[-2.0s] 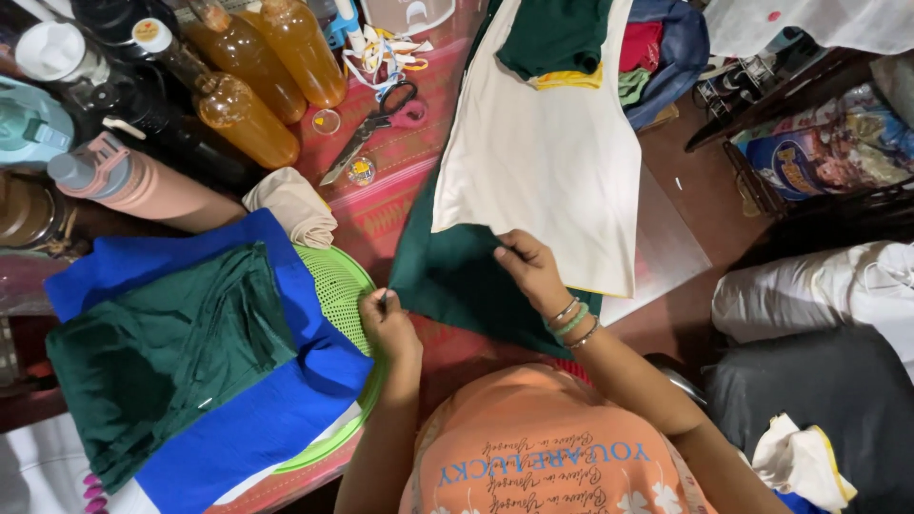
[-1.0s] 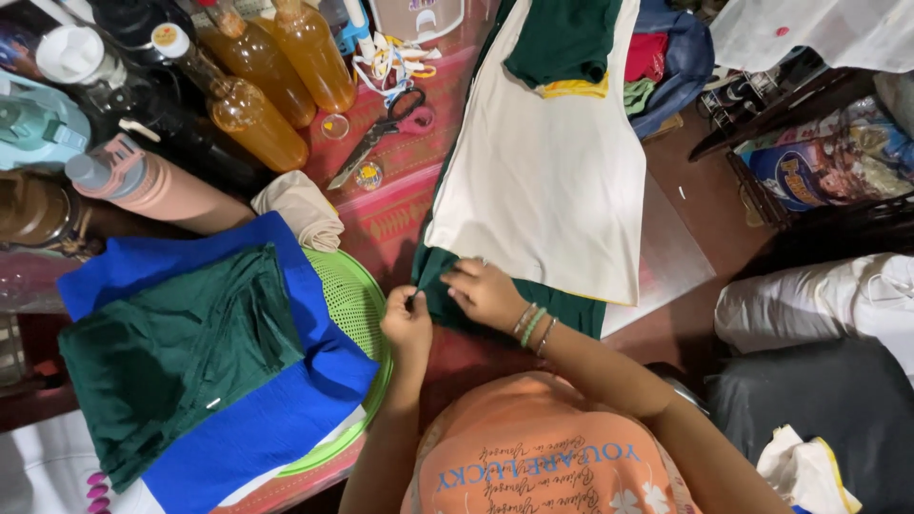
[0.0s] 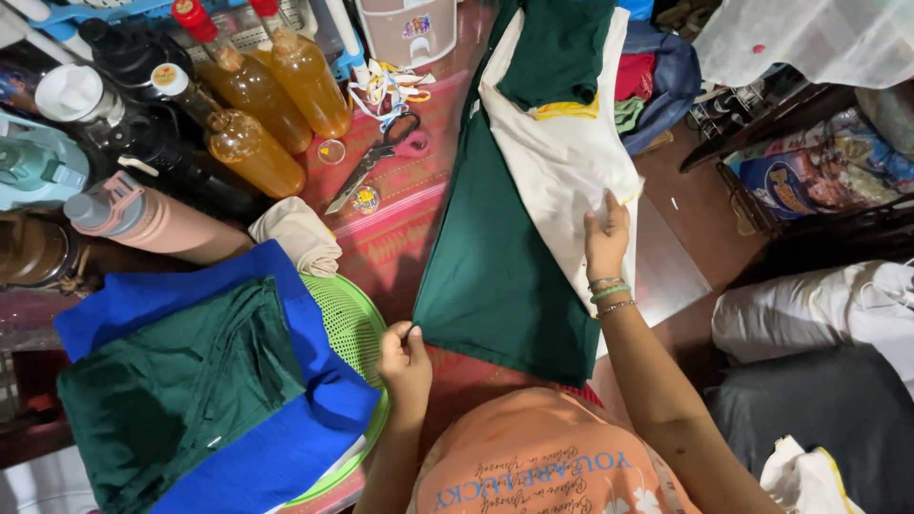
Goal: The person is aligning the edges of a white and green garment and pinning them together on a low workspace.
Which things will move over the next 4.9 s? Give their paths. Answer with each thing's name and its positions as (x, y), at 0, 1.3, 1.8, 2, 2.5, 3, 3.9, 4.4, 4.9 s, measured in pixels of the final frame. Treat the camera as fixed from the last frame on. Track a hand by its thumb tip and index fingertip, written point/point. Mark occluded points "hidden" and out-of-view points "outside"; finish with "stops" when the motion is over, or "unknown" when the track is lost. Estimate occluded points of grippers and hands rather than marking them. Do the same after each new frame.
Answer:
dark green garment fabric: (493, 286) (491, 277) (536, 264) (545, 263) (528, 279) (503, 262) (505, 280) (508, 262) (509, 263)
left hand: (414, 328)/(411, 326) (512, 349)/(503, 342) (432, 335)/(420, 327) (443, 333)/(432, 334) (469, 332)/(446, 319) (484, 333)/(465, 318) (442, 326)/(425, 318) (465, 336)/(450, 328) (479, 341)/(446, 318)
right hand: (585, 210)/(608, 186) (523, 342)/(510, 333) (712, 268)/(721, 259) (733, 251)/(735, 243) (607, 285)/(596, 274) (498, 323)/(487, 322) (557, 307)/(549, 300) (483, 332)/(477, 326) (477, 325)/(457, 314)

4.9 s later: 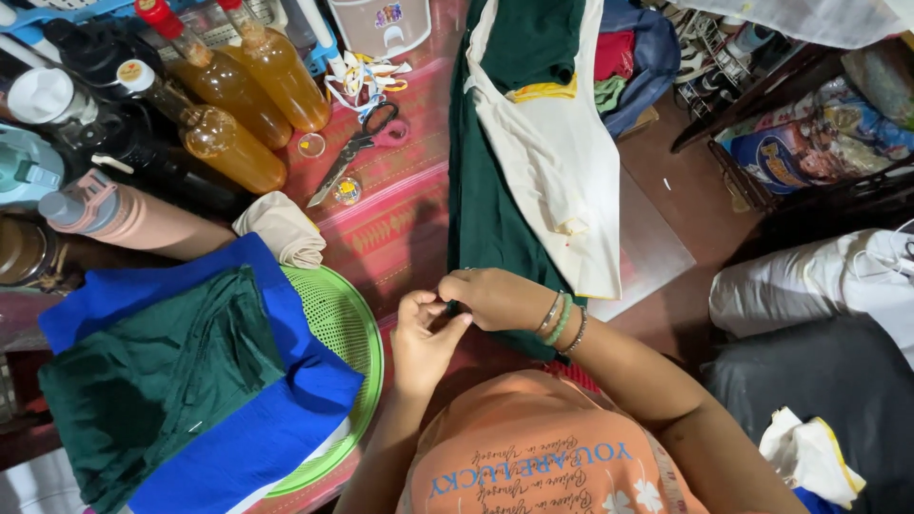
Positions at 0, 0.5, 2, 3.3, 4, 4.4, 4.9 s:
dark green garment fabric: (493, 240) (485, 256) (561, 207) (531, 215) (502, 253) (494, 256) (490, 280)
left hand: (468, 319)/(434, 299) (423, 307)/(423, 293) (537, 168)/(548, 159) (491, 202)/(499, 190) (422, 292)/(426, 287) (403, 310)/(406, 299) (402, 331)/(404, 315)
right hand: (463, 303)/(443, 293) (527, 320)/(525, 305) (645, 272)/(652, 267) (619, 298)/(615, 279) (610, 323)/(595, 325) (603, 335)/(595, 330) (582, 366)/(571, 358)

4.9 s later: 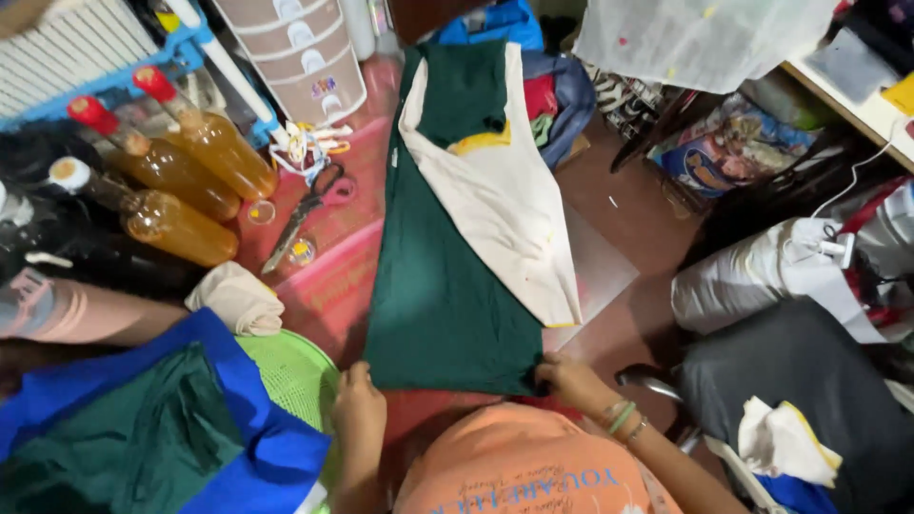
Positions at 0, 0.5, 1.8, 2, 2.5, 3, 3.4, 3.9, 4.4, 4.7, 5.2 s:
dark green garment fabric: (446, 314) (441, 306) (459, 282) (450, 301) (450, 341) (431, 337) (398, 315) (387, 317) (388, 322) (404, 334) (420, 341)
white garment with yellow trim: (507, 203) (502, 195) (493, 189) stops
left hand: (365, 379)/(365, 363) (361, 377)/(354, 362) (407, 388)/(404, 366) (404, 391)/(400, 371) (385, 375)/(368, 373) (371, 377)/(345, 385) (353, 383)/(328, 387) (348, 383)/(331, 387) (350, 382)/(342, 385) (345, 376)/(340, 384) (352, 382)/(337, 378)
right hand: (547, 386)/(536, 380) (540, 321)/(532, 311) (523, 177)/(515, 161) (484, 233)/(473, 209) (396, 344)/(369, 336) (364, 373)/(365, 360) (296, 251)/(285, 252) (273, 232)/(263, 237) (283, 240)/(276, 242) (380, 321)/(379, 325) (397, 327)/(393, 320)

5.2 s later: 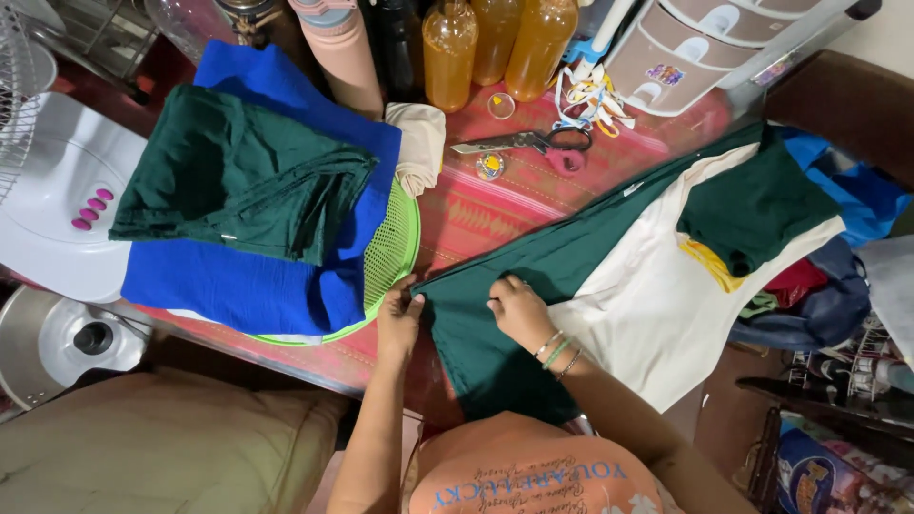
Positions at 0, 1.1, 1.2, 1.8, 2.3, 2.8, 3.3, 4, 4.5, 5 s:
dark green garment fabric: (493, 336) (494, 346) (494, 345) (500, 349) (496, 343) (496, 340) (492, 308) (498, 317) (516, 312) (587, 359)
white garment with yellow trim: (660, 303) (660, 303) (660, 303) (660, 303) (660, 303) (660, 303) (660, 303) (652, 310) (672, 305) (741, 337)
left hand: (423, 298)/(418, 283) (424, 303)/(420, 289) (426, 304)/(422, 290) (435, 307)/(434, 294) (438, 307)/(433, 286) (441, 301)/(433, 280) (420, 296)/(407, 284) (430, 304)/(408, 290) (450, 309)/(448, 308) (552, 347)/(552, 340)
right hand: (490, 305)/(493, 298) (468, 295)/(471, 291) (457, 296)/(460, 290) (447, 298)/(445, 291) (453, 303)/(458, 297) (448, 299)/(455, 293) (512, 344)/(517, 310) (579, 367)/(595, 323) (645, 388)/(643, 361) (651, 373)/(647, 337)

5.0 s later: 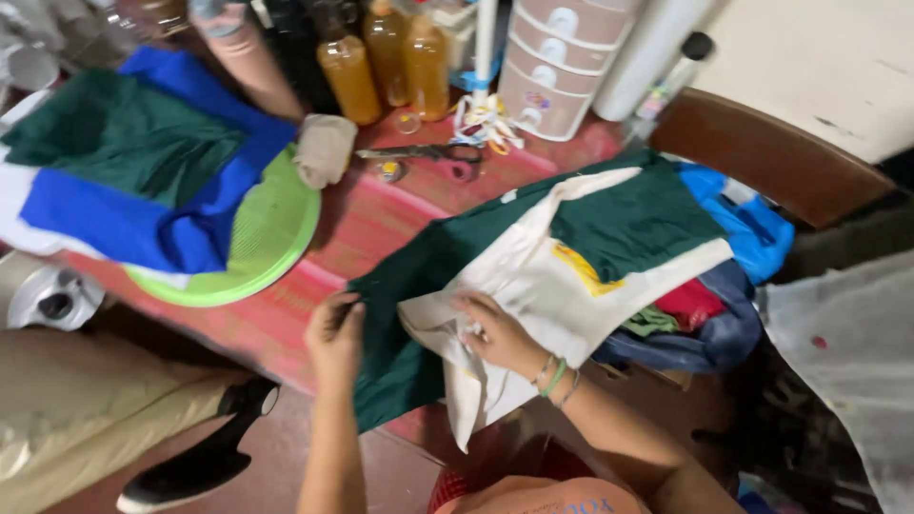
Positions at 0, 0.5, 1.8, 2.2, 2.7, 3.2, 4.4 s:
dark green garment fabric: (393, 321) (389, 364) (465, 314) (460, 326) (444, 337) (450, 338) (417, 342)
white garment with yellow trim: (528, 300) (527, 335) stops
left hand: (359, 308)/(354, 299) (370, 359)/(357, 349) (476, 400)/(471, 397) (455, 414)/(453, 418) (424, 414)/(417, 420) (459, 368)/(447, 363) (452, 394)/(443, 397)
right hand: (460, 339)/(449, 302) (392, 290)/(378, 285) (485, 237)/(481, 232) (487, 238)/(481, 228) (478, 283)/(469, 284) (473, 288)/(468, 289) (410, 262)/(402, 259)

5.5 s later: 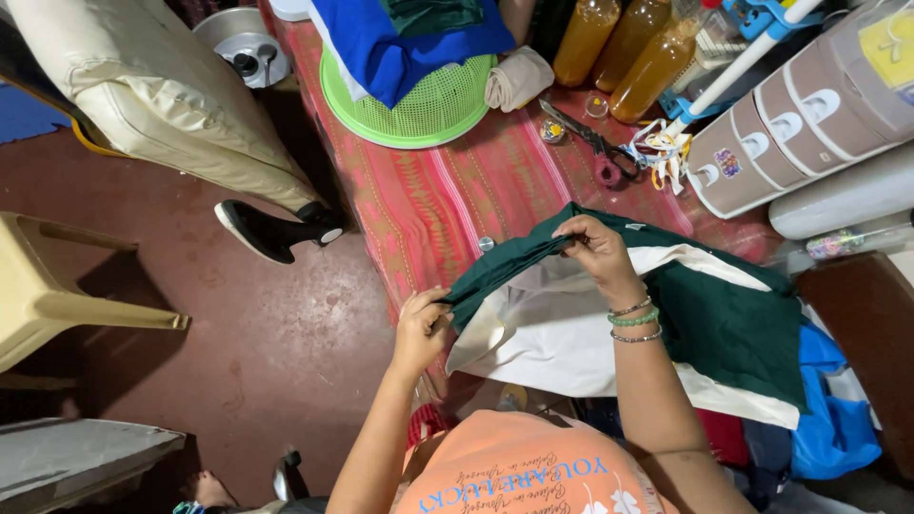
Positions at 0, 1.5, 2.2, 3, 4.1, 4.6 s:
dark green garment fabric: (503, 264) (496, 258) (455, 248) (454, 237) (467, 204) (476, 203)
left hand: (451, 313)/(451, 310) (451, 312)/(450, 309) (392, 270)/(392, 267) (405, 235)/(404, 236) (400, 222)/(409, 217) (400, 223)/(408, 217)
right hand: (558, 241)/(559, 235) (551, 223)/(552, 219) (516, 187)/(521, 176) (478, 146)/(482, 145) (517, 134)/(518, 125) (571, 133)/(569, 126)

